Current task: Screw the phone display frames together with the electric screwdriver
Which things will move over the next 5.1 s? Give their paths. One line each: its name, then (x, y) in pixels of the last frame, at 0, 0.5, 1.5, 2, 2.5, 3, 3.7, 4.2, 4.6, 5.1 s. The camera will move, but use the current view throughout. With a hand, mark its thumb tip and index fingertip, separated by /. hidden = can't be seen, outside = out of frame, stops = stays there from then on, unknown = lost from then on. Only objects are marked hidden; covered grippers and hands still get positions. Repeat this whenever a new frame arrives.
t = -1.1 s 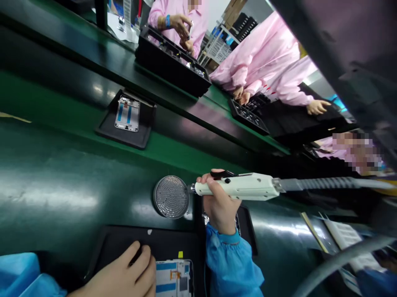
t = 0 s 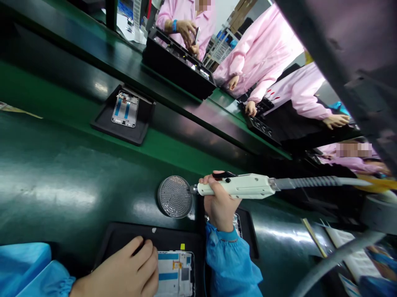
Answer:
white electric screwdriver: (238, 186) (312, 215) (245, 272) (243, 267) (242, 271) (225, 289) (285, 256) (372, 250) (385, 252) (374, 246)
phone display frame with blue strips: (163, 273) (165, 273) (163, 275) (163, 276) (163, 277) (164, 278) (166, 277) outside outside outside
left hand: (153, 281)/(156, 268) (153, 282)/(158, 271) outside/(155, 268) outside/(155, 270) outside/(154, 272) outside/(153, 276) outside/(159, 262) outside outside outside
right hand: (209, 177)/(217, 175) (261, 193)/(268, 186) (199, 255)/(202, 240) (199, 251)/(202, 239) (196, 251)/(199, 241) (194, 266)/(197, 260) (236, 231)/(247, 221) (299, 215)/(321, 219) (305, 216)/(343, 230) (293, 212)/(325, 224)

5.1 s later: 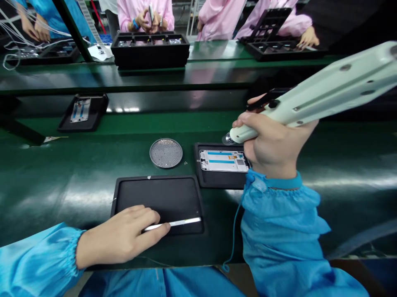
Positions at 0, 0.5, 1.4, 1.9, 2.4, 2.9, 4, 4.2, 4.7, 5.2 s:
white electric screwdriver: (313, 97) (301, 99) (300, 99) (304, 97) (301, 98) (297, 99) (292, 100) (295, 99) (293, 99) (283, 108)
phone display frame with blue strips: (171, 224) (171, 225) (171, 229) (172, 228) (171, 227) (170, 226) (172, 230) (172, 232) (173, 231) (160, 211)
left hand: (157, 228)/(167, 226) (151, 230)/(167, 226) (157, 234)/(179, 227) (160, 234)/(182, 228) (161, 232)/(181, 226) (160, 231)/(181, 224) (158, 238)/(174, 231) (153, 239)/(169, 232) (154, 244)/(170, 232) (151, 180)/(154, 179)
right hand: (241, 113)/(266, 106) (237, 115)/(260, 108) (235, 117)/(249, 109) (235, 117)/(246, 109) (235, 118)/(247, 110) (236, 118)/(252, 108) (233, 118)/(245, 111) (234, 118)/(246, 111) (231, 119)/(247, 110) (232, 116)/(241, 109)

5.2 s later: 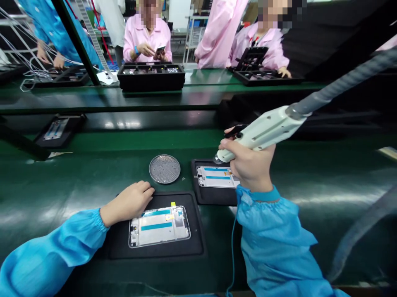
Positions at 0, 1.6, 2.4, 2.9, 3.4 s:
white electric screwdriver: (262, 134) (256, 127) (233, 130) (236, 135) (239, 133)
phone display frame with blue strips: (159, 226) (142, 123) stops
black foam tray: (156, 225) (141, 120) (151, 119) (138, 123) (135, 120)
left hand: (151, 195)/(154, 193) (134, 121)/(130, 121) unknown
right hand: (222, 138)/(229, 133) (235, 126)/(237, 127) (216, 135)/(219, 132) stops

